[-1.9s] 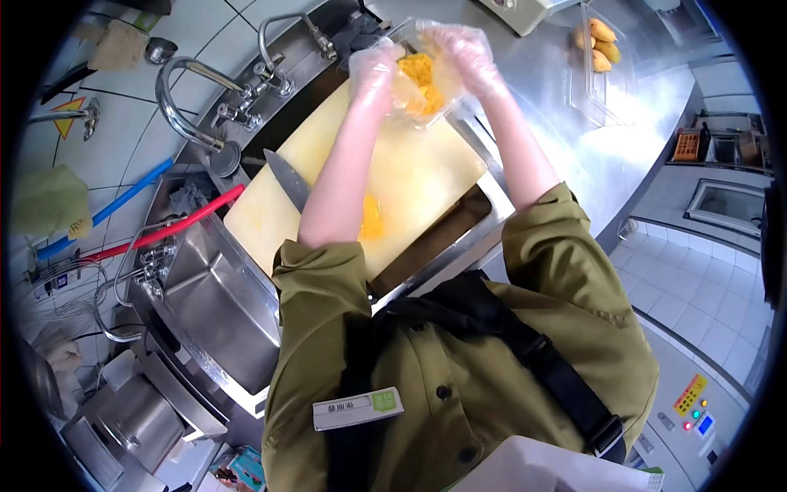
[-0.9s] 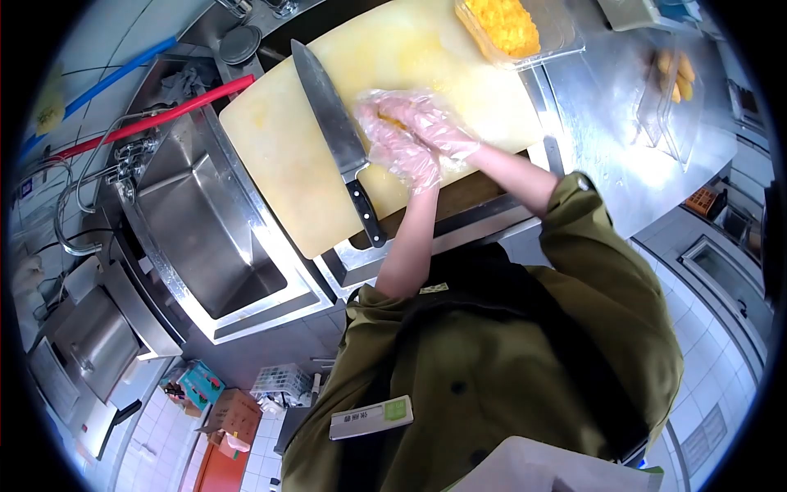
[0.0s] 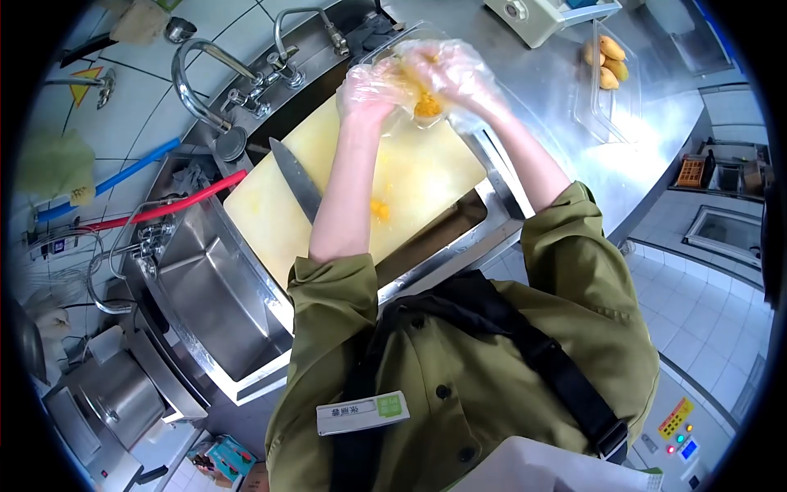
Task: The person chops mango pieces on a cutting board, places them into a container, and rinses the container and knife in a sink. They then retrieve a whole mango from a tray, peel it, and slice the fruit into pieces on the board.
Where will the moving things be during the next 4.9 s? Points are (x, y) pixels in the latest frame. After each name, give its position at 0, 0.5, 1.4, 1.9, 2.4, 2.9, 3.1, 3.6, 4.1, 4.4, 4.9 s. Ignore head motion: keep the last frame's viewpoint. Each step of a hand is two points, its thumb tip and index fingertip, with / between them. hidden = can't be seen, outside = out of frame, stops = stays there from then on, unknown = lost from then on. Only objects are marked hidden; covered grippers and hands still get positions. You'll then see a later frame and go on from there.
large black-handled chef's knife: (298, 181) (298, 181) (298, 181) (330, 212) (405, 217) (360, 224) (362, 223) (492, 133) (542, 124) (543, 148) (525, 187)
small pile of mango bits: (380, 210) (380, 210) (380, 210) (380, 210) (380, 210) (344, 213) (344, 209) (432, 63) hidden hidden hidden
left hand: (362, 63)/(383, 52) (297, 168)/(305, 156) (328, 167)/(332, 151) (271, 189)/(273, 178) (329, 169)/(333, 157) (311, 189)/(335, 168) (302, 185)/(327, 160) outside (443, 52)/(411, 71) (400, 104)/(406, 81) (417, 67)/(420, 61)
right hand: (412, 63)/(410, 58) (379, 166)/(371, 154) (358, 204)/(350, 200) (363, 237)/(373, 235) (410, 251)/(410, 257) (373, 259)/(376, 264) (378, 260)/(378, 267) (502, 129)/(507, 162) (572, 119)/(573, 139) (576, 161)/(575, 179) (561, 220)/(561, 231)

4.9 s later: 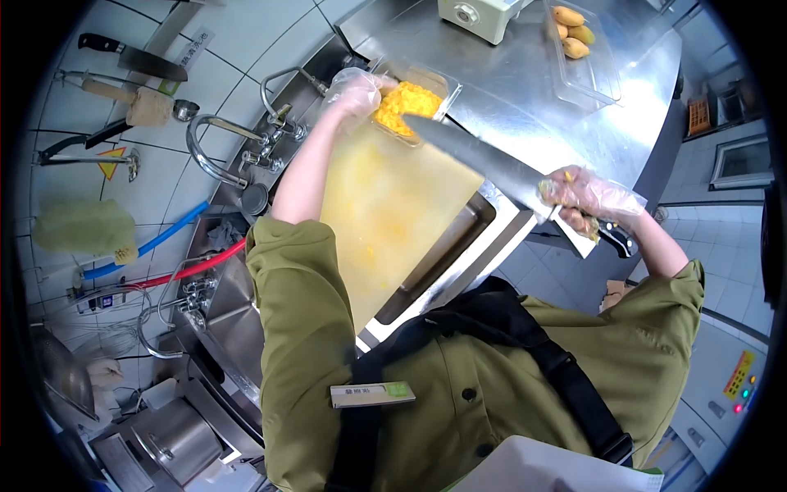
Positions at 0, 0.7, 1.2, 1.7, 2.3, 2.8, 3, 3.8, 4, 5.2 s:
large black-handled chef's knife: (504, 172) (345, 194) (355, 201) (355, 201) (355, 201) (355, 201) (355, 201) (355, 201) (355, 201) (263, 349)
left hand: (388, 96)/(389, 90) (265, 257)/(254, 240) (205, 347)/(202, 334) (199, 333)/(201, 317) (194, 356)/(199, 339) (224, 351)/(227, 343) (222, 350)/(224, 340) (232, 349)/(230, 339) (227, 345)/(226, 334) (262, 364)/(263, 357)
right hand: (544, 191)/(551, 203) (349, 210)/(349, 205) (191, 296)/(187, 289) (236, 320)/(237, 324) (228, 310)/(223, 323) (219, 321)/(220, 324) (219, 322)/(222, 322) (241, 320)/(240, 323) (252, 320)/(250, 312) (273, 354)/(277, 359)

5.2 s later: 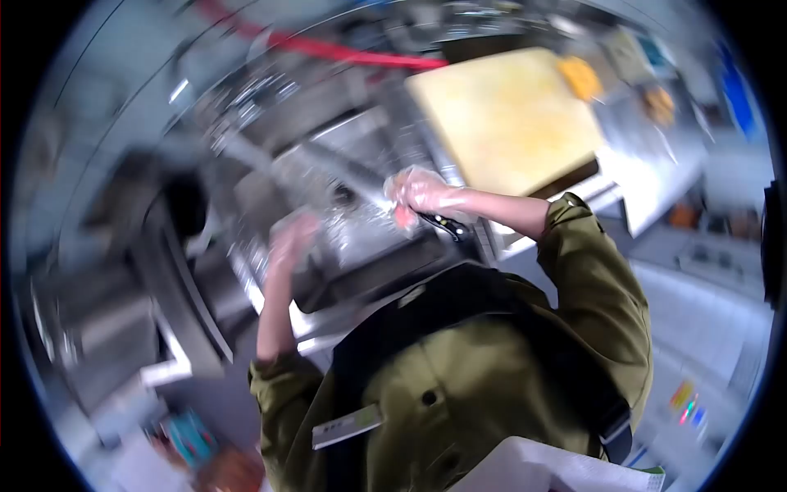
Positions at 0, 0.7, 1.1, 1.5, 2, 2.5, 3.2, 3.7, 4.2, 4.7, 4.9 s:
large black-handled chef's knife: (369, 187) (257, 198) (269, 171) (281, 187) (436, 27) hidden hidden hidden hidden hidden hidden
left hand: (308, 222)/(306, 217) (236, 251)/(242, 241) (252, 194)/(256, 193) (212, 209)/(223, 199) (255, 152)/(263, 148) (283, 159)/(289, 157) (272, 177)/(277, 175) (257, 169)/(265, 169) (225, 179)/(246, 146) (206, 164)/(229, 139) (204, 152)/(227, 129)
right hand: (395, 196)/(396, 204) (312, 143)/(313, 150) (260, 198)/(258, 183) (258, 179)/(274, 174) outside unknown

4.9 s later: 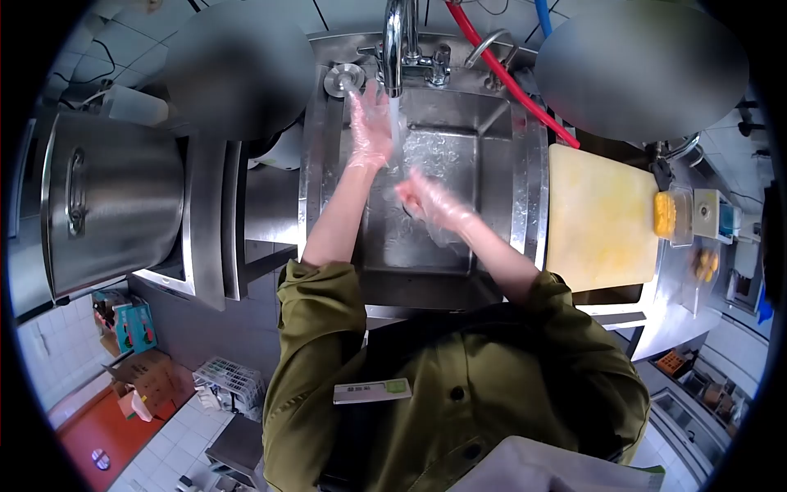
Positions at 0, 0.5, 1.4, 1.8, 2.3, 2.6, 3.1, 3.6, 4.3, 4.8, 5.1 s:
clear container of diced mango: (671, 215) (671, 215) (671, 215) (671, 215) (671, 215) (671, 215) (671, 215) (676, 219) (687, 199) stops
clear plastic tray of whole mangoes: (700, 277) (700, 277) (700, 277) (700, 277) (700, 277) (700, 277) (700, 277) (700, 277) (696, 295) (687, 287) (687, 287)
yellow mango: hidden hidden hidden hidden hidden hidden hidden (725, 283) (708, 292) (697, 276) (685, 261)
left hand: (347, 92)/(376, 83) (339, 108)/(366, 88) (395, 175)/(402, 175) (403, 204)/(404, 207) (403, 134)/(419, 135) (377, 171)/(401, 167) (570, 199)/(568, 185) (673, 230)/(671, 221) (686, 238)/(680, 229) (687, 277)/(685, 262) (689, 249)/(684, 232)
right hand: (407, 172)/(401, 191) (384, 185)/(386, 200) (426, 130)/(380, 132) (396, 136)/(373, 134) (456, 81)/(460, 82) (450, 107)/(461, 115) (564, 294)/(559, 282) (710, 305)/(710, 310) (704, 302)/(703, 302) (694, 284)/(701, 270) (703, 275)/(700, 264)

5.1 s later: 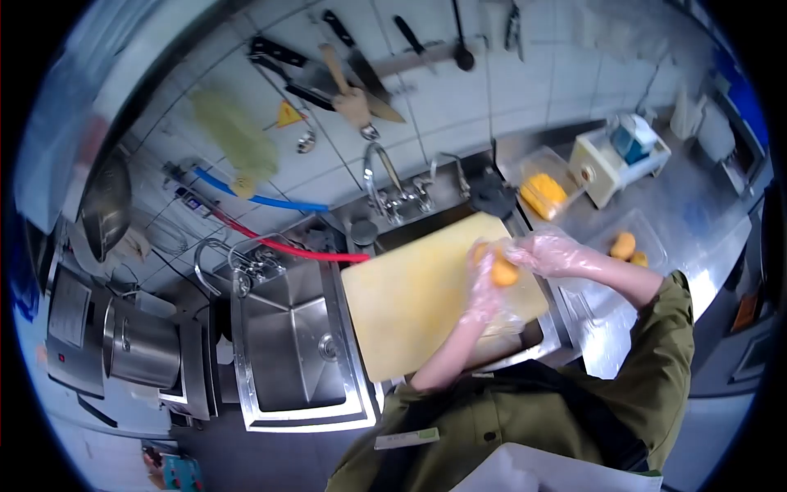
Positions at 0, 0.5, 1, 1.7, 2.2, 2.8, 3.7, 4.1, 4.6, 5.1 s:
smaller black-handled knife: (414, 42) (391, 53) (422, 125) (464, 255) (485, 260) (487, 272) (480, 292) (488, 268) (577, 186) (474, 247)
yellow mango: (498, 266) (374, 298) (385, 282) (452, 278) (464, 268) (481, 251) (465, 274) (413, 293) (380, 309) (424, 283)
left hand: (488, 251)/(483, 240) (359, 284)/(365, 279) (375, 277)/(381, 269) (463, 291)/(452, 266) (479, 275)/(470, 263) (481, 248)/(482, 246) (449, 257)/(477, 256) (409, 277)/(404, 273) (371, 299)/(367, 293) (401, 276)/(431, 266)
right hand: (512, 258)/(520, 248) (361, 57)/(348, 55) (423, 91)/(429, 88) (500, 275)/(502, 278) (513, 286)/(507, 291) (497, 282)/(509, 292) (488, 285)/(498, 303) (502, 274)/(503, 294) (553, 204)/(566, 212) (491, 268)/(492, 271)

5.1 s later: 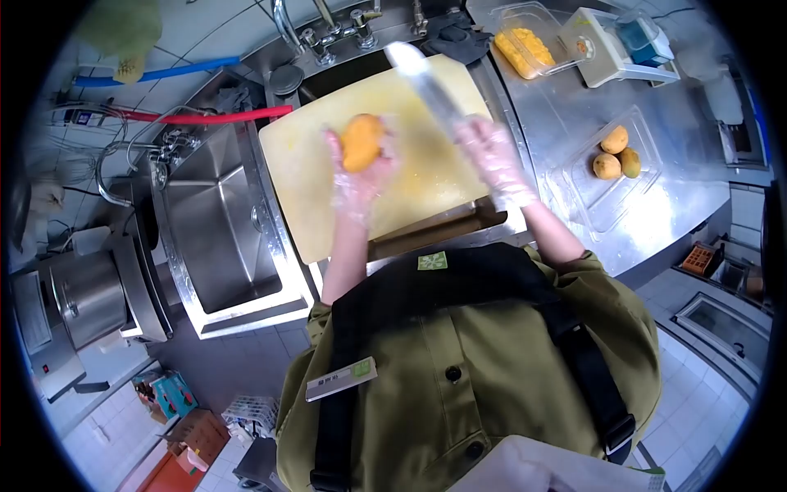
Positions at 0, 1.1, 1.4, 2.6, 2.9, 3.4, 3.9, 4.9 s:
smaller black-handled knife: (433, 96) (468, 111) (465, 114) (447, 141) (473, 147) (481, 151) (490, 100) (470, 104)
yellow mango: (360, 141) (445, 158) (458, 163) (429, 109) (447, 116) (455, 129) (464, 126) (448, 126)
left hand: (328, 133)/(369, 118) (458, 168)/(453, 141) (464, 170)/(458, 145) (412, 87)/(431, 91) (404, 93)/(447, 90) (440, 97)/(462, 110) (469, 107)/(466, 106) (423, 102)/(450, 93)
right hand: (457, 128)/(457, 131) (493, 155)/(497, 164) (500, 161)/(499, 162) (455, 163)/(466, 171) (488, 150)/(492, 170) (505, 156)/(513, 176) (493, 130)/(488, 132) (480, 143)/(476, 140)

